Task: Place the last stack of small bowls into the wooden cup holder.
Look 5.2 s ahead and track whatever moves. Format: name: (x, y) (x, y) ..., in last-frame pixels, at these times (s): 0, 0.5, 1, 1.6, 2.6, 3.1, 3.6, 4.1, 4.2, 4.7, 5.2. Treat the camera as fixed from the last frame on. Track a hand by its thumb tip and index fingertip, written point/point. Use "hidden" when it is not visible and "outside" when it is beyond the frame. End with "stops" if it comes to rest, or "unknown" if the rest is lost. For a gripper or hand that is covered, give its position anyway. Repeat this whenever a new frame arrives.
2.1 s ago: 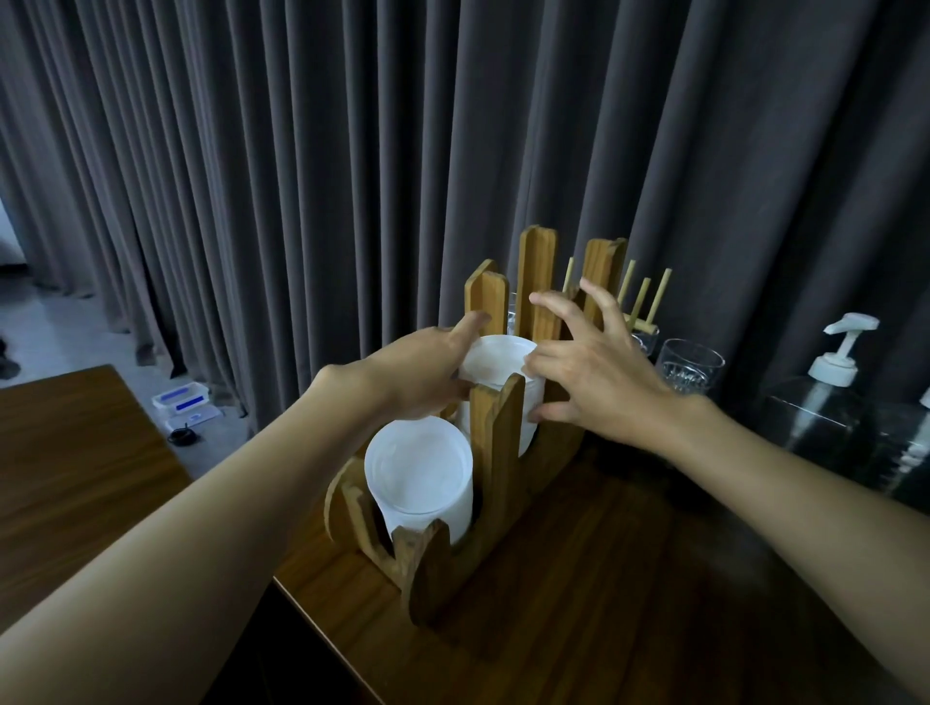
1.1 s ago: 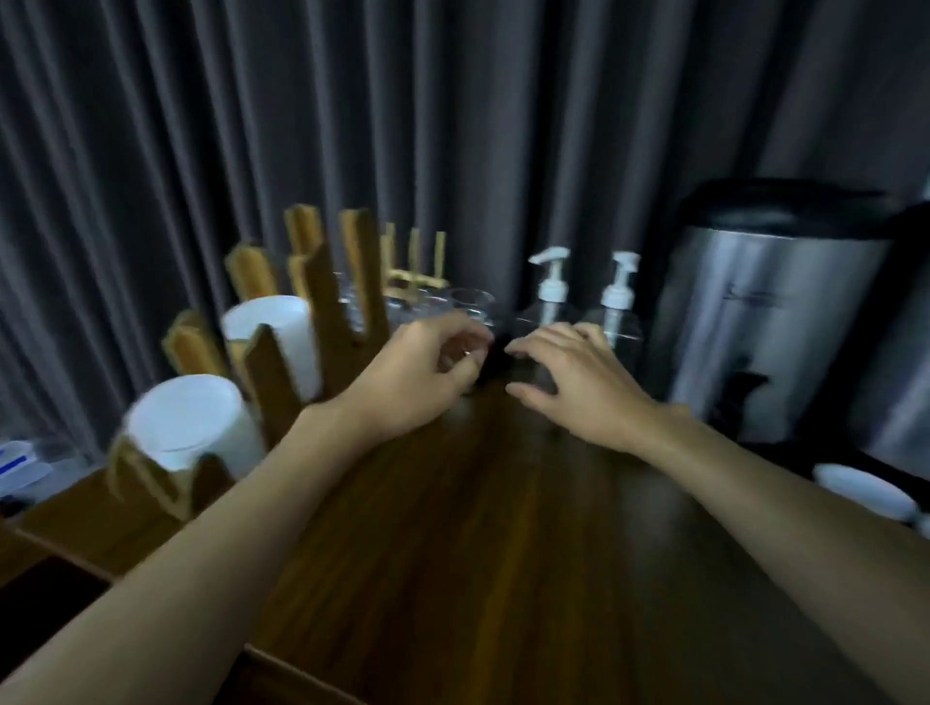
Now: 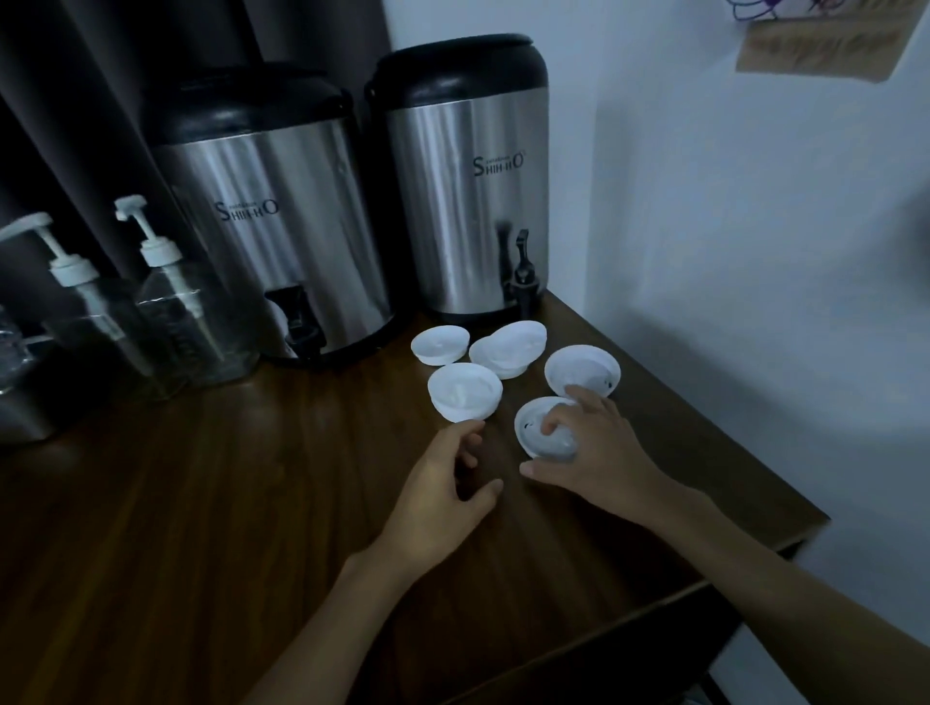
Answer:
small white bowl (base of nested stack): (546, 427) (509, 423) (483, 439) (481, 437) (432, 442) (399, 437) stops
small white bowl: (583, 372) (583, 372) (581, 383) (523, 394) (440, 432) (396, 427) (395, 424) hidden hidden hidden hidden
small white bowl: (465, 388) (465, 388) (465, 388) (465, 388) (465, 388) (455, 384) (425, 381) (399, 425) stops
small white bowl: hidden hidden hidden hidden hidden hidden hidden (467, 375) (467, 375) (448, 395) (448, 400)
small white bowl: (517, 342) (517, 342) (517, 342) (517, 342) (517, 342) (517, 342) (517, 342) (517, 342) (517, 342) (517, 342) (461, 338)
left hand: (499, 482)/(486, 421) (532, 492)/(496, 403) (516, 474)/(459, 400) (514, 473)/(467, 400) (476, 468)/(428, 397) (442, 462)/(379, 402) (442, 458)/(379, 400) stops
right hand: (518, 465)/(538, 436) (489, 451)/(501, 392) (543, 403)/(572, 362) (506, 410)/(520, 360) (425, 450)/(424, 397) (435, 405)/(449, 348) (404, 410)/(412, 341) (404, 460)/(384, 383) (401, 461)/(386, 387) (427, 399)/(432, 347) (439, 427)/(428, 357)

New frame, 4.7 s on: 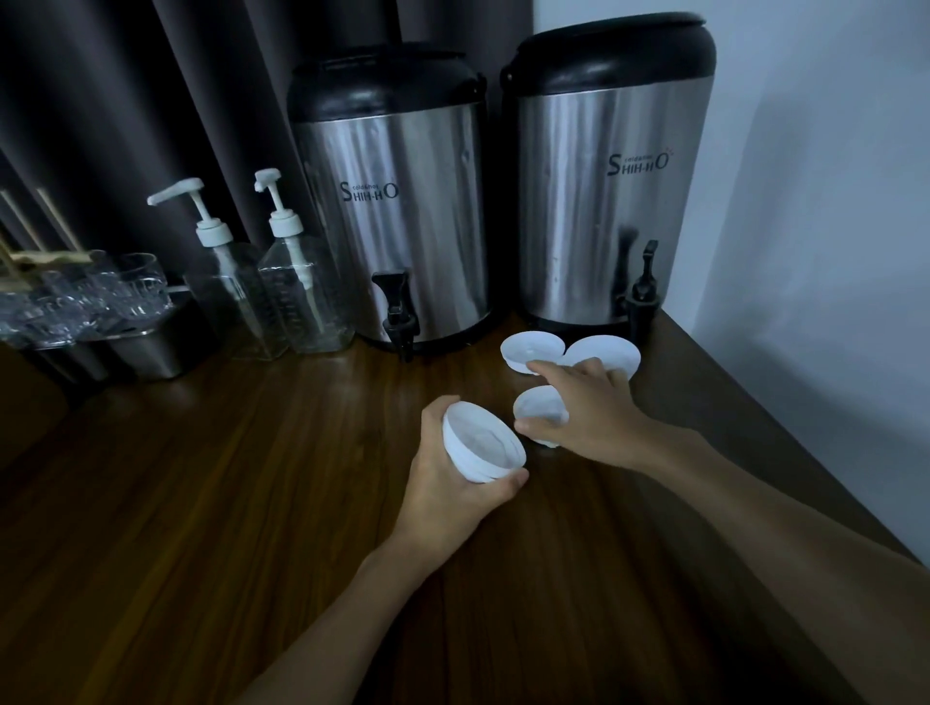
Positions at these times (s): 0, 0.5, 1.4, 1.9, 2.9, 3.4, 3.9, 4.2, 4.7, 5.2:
small white bowl (base of nested stack): (481, 445) (481, 444) (481, 444) (481, 451) (462, 433) (470, 430) stops
small white bowl: (541, 413) (539, 417) (555, 433) (494, 437) (476, 420) stops
small white bowl: (603, 355) (560, 350) (562, 365) (562, 365) (562, 365) (562, 365) (562, 365) (562, 365) (553, 364) (549, 379)
left hand: (526, 476)/(464, 397) (523, 476)/(462, 400) (524, 479)/(460, 399) (532, 485)/(473, 405) (502, 468)/(452, 391) stops
right hand: (515, 412)/(528, 355) (523, 444)/(522, 366) (542, 458)/(541, 387) (496, 464)/(488, 381) (483, 424)/(483, 379) (460, 454)/(463, 392) (476, 437)/(461, 383) (476, 402)/(476, 374) (529, 384)/(554, 373) (532, 384)/(559, 372)

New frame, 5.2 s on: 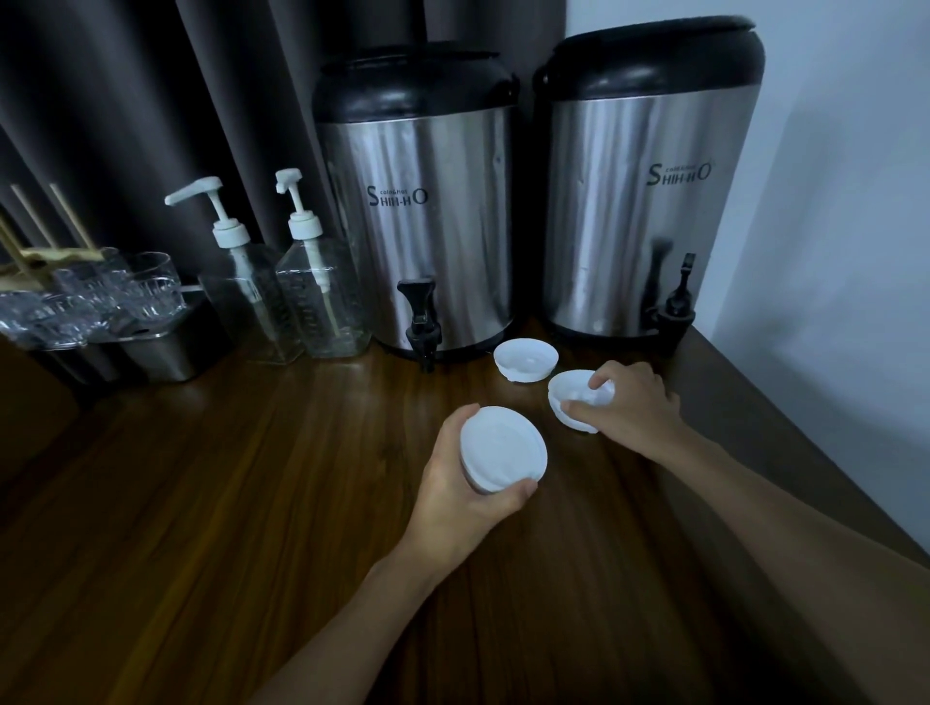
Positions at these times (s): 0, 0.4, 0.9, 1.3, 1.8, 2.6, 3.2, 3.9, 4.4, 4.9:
small white bowl (base of nested stack): (503, 451) (500, 451) (498, 452) (497, 450) (499, 447) (477, 461) (472, 464) (479, 471) stops
small white bowl: (580, 395) (528, 400) (507, 437) (502, 440) (514, 437) (497, 449) (490, 457) (496, 465) hidden hidden
left hand: (533, 484)/(481, 406) (534, 481)/(485, 407) (538, 494)/(480, 406) (533, 496)/(481, 411) (534, 482)/(480, 402) (476, 434)/(479, 413) (477, 438)/(479, 417) (499, 460)/(479, 416) (517, 484)/(486, 414) (531, 506)/(484, 414)
right hand: (560, 400)/(588, 387) (521, 429)/(532, 392) (494, 479)/(499, 392) (486, 478)/(494, 418) (497, 426)/(491, 431) (499, 473)/(479, 420) (502, 499)/(480, 407) (509, 501)/(482, 413) (507, 486)/(485, 420) (512, 429)/(499, 415)

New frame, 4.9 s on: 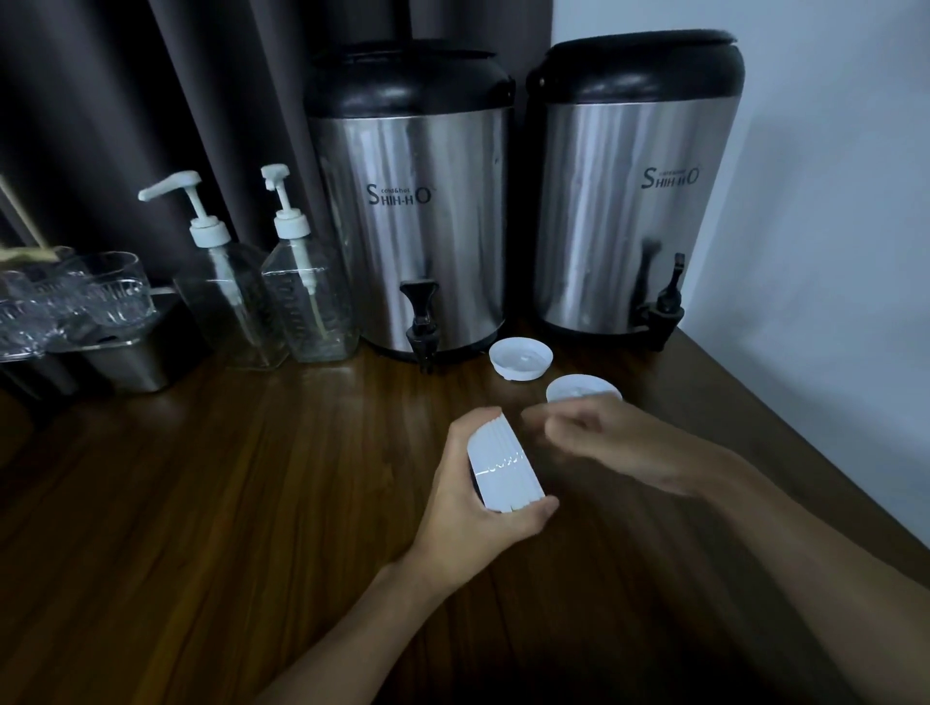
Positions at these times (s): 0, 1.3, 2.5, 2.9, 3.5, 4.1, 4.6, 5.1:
small white bowl (base of nested stack): (504, 465) (488, 447) (449, 434) (449, 432) (444, 432) (457, 443) (454, 432) (456, 401)
small white bowl: (583, 390) (515, 427) hidden hidden hidden hidden hidden hidden
small white bowl: (520, 358) (520, 358) (521, 355) (500, 397) (491, 379) (480, 431) hidden hidden
left hand: (555, 502)/(503, 413) (533, 481)/(482, 408) (497, 453)/(444, 394) (496, 453)/(446, 395) (492, 449)/(440, 393) (501, 468)/(452, 390) (501, 459)/(451, 382) (506, 425)/(449, 352)
right hand: (533, 427)/(512, 414) (518, 419)/(507, 383) (505, 386)/(514, 352) (498, 426)/(495, 371) (480, 403)/(485, 334) (467, 423)/(455, 372) (467, 409)/(443, 371) (491, 363)/(448, 347)

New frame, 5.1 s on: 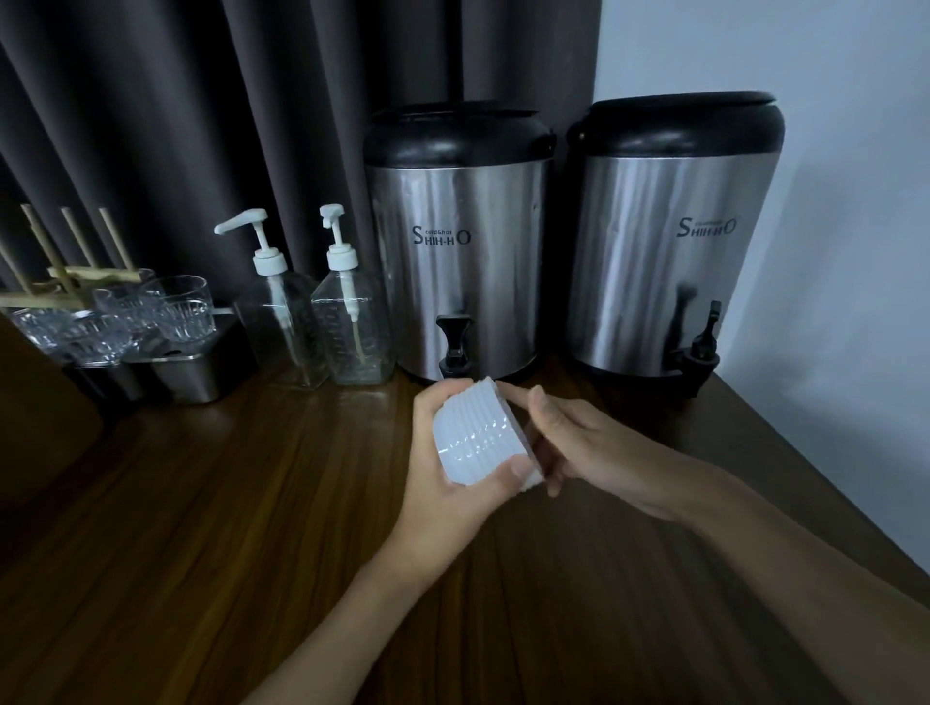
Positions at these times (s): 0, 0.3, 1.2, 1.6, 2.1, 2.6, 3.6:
small white bowl (base of nested stack): (482, 435) (463, 425) outside outside outside outside outside
left hand: (529, 462)/(478, 388) (518, 438)/(450, 366) outside outside outside outside outside
right hand: (518, 401)/(478, 381) (473, 420)/(457, 370) outside outside outside outside outside

